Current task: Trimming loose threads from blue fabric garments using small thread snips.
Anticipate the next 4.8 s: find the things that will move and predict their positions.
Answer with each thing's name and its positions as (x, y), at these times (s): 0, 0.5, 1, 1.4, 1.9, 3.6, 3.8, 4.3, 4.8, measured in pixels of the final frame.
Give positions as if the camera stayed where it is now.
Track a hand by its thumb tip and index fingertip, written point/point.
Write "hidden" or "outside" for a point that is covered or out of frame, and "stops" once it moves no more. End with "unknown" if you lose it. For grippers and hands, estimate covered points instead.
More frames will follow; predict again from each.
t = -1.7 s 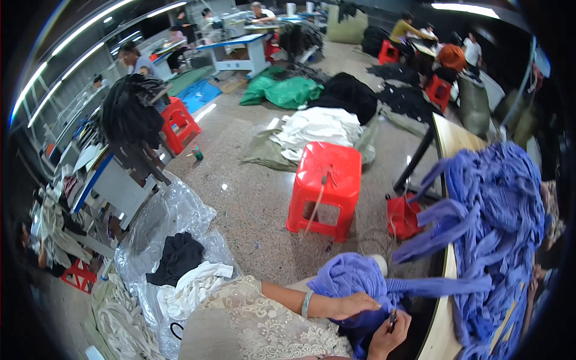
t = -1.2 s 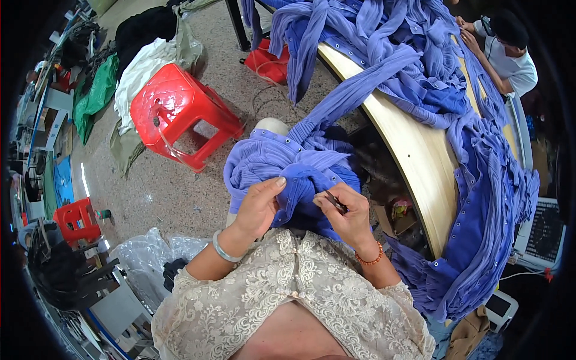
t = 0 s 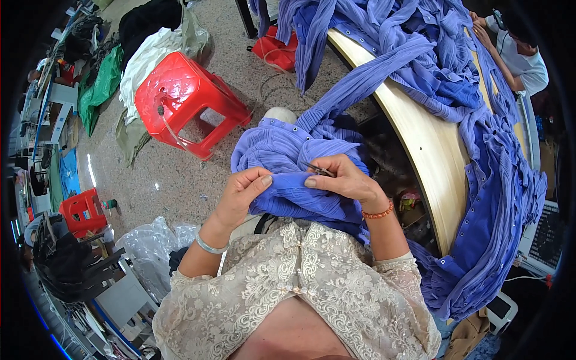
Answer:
blue pleated garment: (292, 169) (302, 169) (298, 163) (303, 165) (300, 162) (304, 161) stops
small black thread snips: (320, 170) (336, 160) (325, 192) (353, 173) (322, 188) (328, 179) (345, 169) (335, 181) (338, 173)
left hand: (269, 179)/(277, 182) (302, 195)/(310, 188) (302, 187)/(315, 181) (299, 184)/(312, 180) (304, 187)/(316, 183) (299, 182)/(311, 178) stops
right hand: (307, 181)/(306, 184) (324, 172)/(318, 169) (323, 195)/(315, 175) (336, 177)/(337, 168) (325, 183)/(321, 173) (337, 186)/(334, 169) (337, 178)/(337, 161) (331, 178)/(331, 173) (314, 182)/(313, 168)

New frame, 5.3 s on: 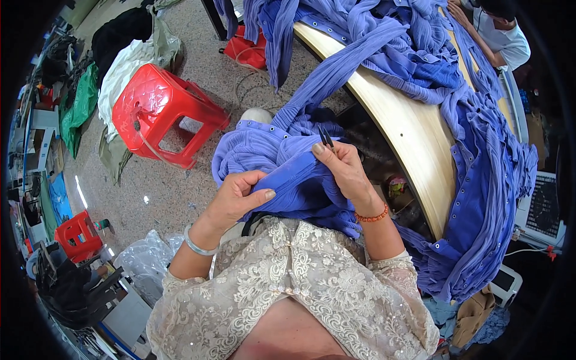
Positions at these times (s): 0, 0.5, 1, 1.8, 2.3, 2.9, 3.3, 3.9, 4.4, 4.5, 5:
blue pleated garment: (284, 169) (279, 171) (274, 168) (274, 169) (276, 175) (285, 173) (262, 164) (240, 171) (237, 177) (234, 176) (246, 172)
small black thread snips: (325, 139) (325, 136) (314, 148) (311, 155) (295, 175) (319, 160) (324, 166) (311, 180) (320, 164) (332, 153) (307, 160)
left hand: (271, 194)/(279, 184) (252, 174)/(269, 180) (261, 181)/(271, 178) (266, 174)/(278, 172) (232, 187)/(233, 187) (235, 185)/(234, 184) (306, 200)/(307, 178) (287, 157)/(293, 168) (281, 169)/(285, 175) (277, 167)/(282, 174) (289, 168)/(298, 166)
right hand: (316, 146)/(310, 158) (317, 144)/(311, 158) (308, 153)/(311, 136) (307, 167)/(306, 148) (281, 192)/(283, 188) (312, 174)/(309, 174) (318, 179)/(315, 179) (300, 180)/(294, 168) (310, 157)/(306, 152) (316, 145)/(313, 141) (302, 162)/(299, 153)

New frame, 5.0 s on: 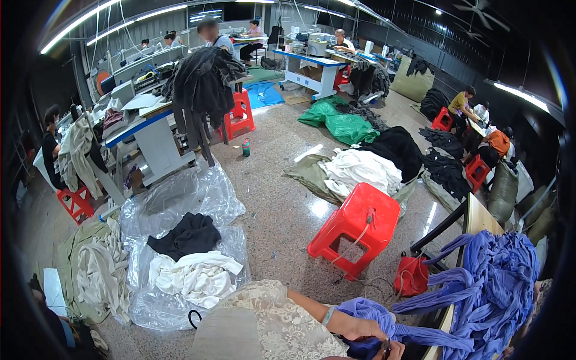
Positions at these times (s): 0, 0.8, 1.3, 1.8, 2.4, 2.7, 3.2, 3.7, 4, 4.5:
blue pleated garment: (369, 317) (378, 327) (385, 338) (385, 341) (388, 344) (387, 344) (387, 342) (384, 343) (387, 348) (383, 347)
small black thread snips: (388, 347) (385, 352) (382, 343) (390, 357) (402, 357) outside (378, 359) outside (381, 353) (376, 357)
left hand: (385, 340)/(384, 344) (370, 339)/(368, 343) (372, 336)/(372, 341) (376, 345)/(375, 348) (375, 349)/(372, 352) (379, 342)/(377, 349) (376, 344)/(377, 349) (376, 341)/(377, 345) (367, 342)/(368, 346) (362, 342)/(362, 347)
right hand: (385, 345)/(391, 342) (387, 346)/(388, 345) (381, 344)/(378, 338) (386, 352)/(382, 350) (396, 354)/(393, 352) (376, 358)/(391, 354) outside/(388, 357) (380, 359)/(395, 356) (373, 353)/(383, 346) (368, 355)/(370, 352)

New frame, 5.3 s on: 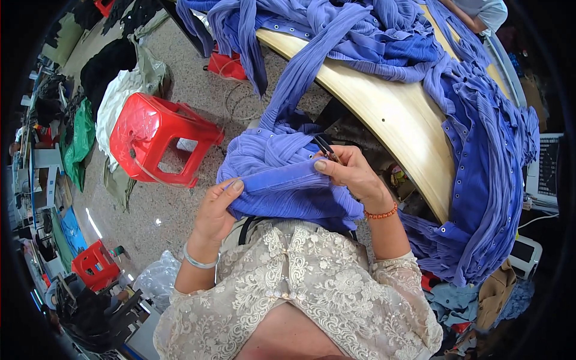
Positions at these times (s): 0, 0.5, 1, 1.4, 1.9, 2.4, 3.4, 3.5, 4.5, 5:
blue pleated garment: (284, 175) (282, 176) (283, 167) (293, 167) (293, 182) (304, 182) (339, 172) (338, 174) (321, 182) (317, 181)
small black thread snips: (326, 148) (331, 140) (322, 150) (338, 147) (326, 170) (347, 157) (451, 119) (451, 119) (461, 120) (464, 125)
left hand: (238, 182)/(251, 181) (242, 187)/(253, 187) (303, 193)/(308, 177) (293, 171)/(304, 177) (289, 161)/(298, 167) (298, 179)/(303, 169) (254, 177)/(257, 173) (253, 178)/(256, 174) (247, 193)/(253, 186) (244, 193)/(255, 182)
right hand: (318, 164)/(315, 166) (327, 153)/(319, 159) (320, 165)/(311, 169) (319, 156)/(316, 149) (314, 172)/(317, 164) (327, 167)/(329, 163) (437, 121)/(432, 118) (438, 121)/(433, 118) (449, 119)/(445, 120) (454, 119)/(450, 120)

